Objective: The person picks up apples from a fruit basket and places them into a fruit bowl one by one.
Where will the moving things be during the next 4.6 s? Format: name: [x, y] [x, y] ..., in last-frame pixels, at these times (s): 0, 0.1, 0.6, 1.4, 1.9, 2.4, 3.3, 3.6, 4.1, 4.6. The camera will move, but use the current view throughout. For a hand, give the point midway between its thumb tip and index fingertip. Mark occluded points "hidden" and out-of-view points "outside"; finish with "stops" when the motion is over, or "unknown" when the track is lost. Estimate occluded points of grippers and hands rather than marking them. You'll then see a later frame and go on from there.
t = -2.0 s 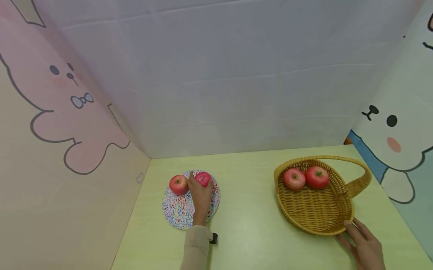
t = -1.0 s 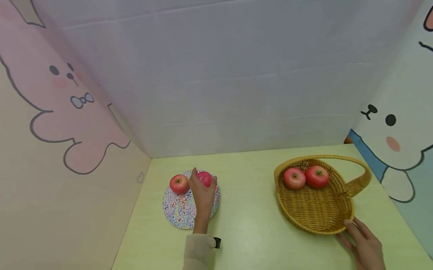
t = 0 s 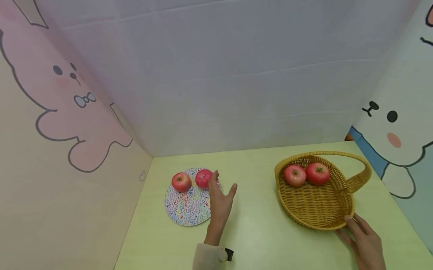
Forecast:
left hand: [225, 178] [228, 178] [243, 183] [263, 190] [284, 197] [298, 193] [297, 182] [297, 180] [295, 176] [295, 174]

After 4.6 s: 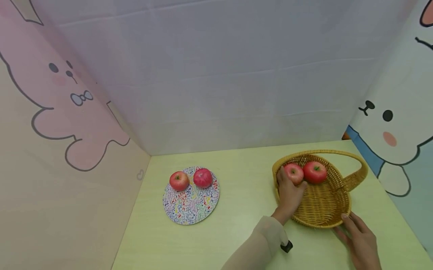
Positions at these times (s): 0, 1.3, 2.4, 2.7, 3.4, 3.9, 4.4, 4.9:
pinkish-red apple: [294, 174] [294, 174] [294, 174] [294, 174] [294, 174] [295, 176] [298, 179] [301, 186]
left hand: [292, 173] [292, 173] [292, 171] [292, 171] [292, 172] [293, 174] [296, 176] [302, 183]

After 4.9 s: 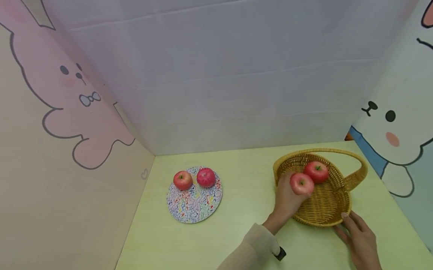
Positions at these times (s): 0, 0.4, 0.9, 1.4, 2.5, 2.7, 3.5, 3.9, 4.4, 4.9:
pinkish-red apple: [302, 184] [300, 189] [294, 194] [282, 194] [247, 191] [243, 192] [233, 191] [225, 193] [214, 197] [200, 202]
left hand: [303, 182] [301, 187] [295, 191] [284, 193] [246, 190] [243, 190] [232, 190] [223, 192] [212, 196] [198, 201]

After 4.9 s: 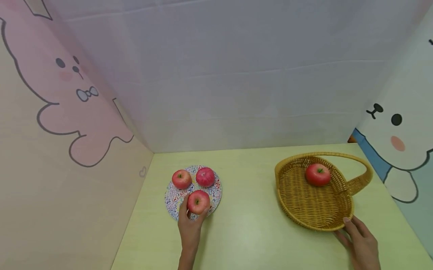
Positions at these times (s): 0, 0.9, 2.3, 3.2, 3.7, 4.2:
pinkish-red apple: [199, 202] [185, 203] [181, 201] stops
left hand: [196, 201] [182, 202] [178, 199] [177, 199] [174, 200] [171, 197]

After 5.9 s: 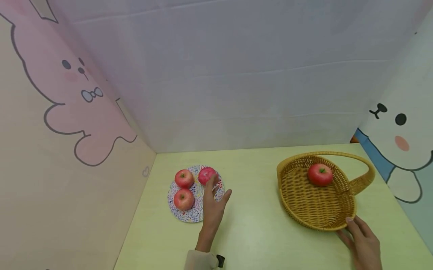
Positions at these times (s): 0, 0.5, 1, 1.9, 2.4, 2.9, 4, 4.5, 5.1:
left hand: [223, 182] [249, 186] [271, 192] [302, 188] [306, 181] [312, 177] [321, 175] [321, 171] [318, 170]

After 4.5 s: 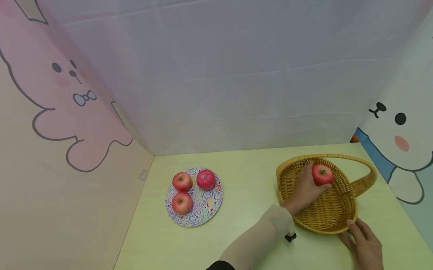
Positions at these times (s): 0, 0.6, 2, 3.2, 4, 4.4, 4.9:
red apple with green stem: [322, 175] [321, 175] [322, 175] [316, 175] [315, 183] [311, 187] [308, 191]
left hand: [322, 172] [319, 171] [323, 174] [316, 173] [316, 181] [312, 186] [310, 190]

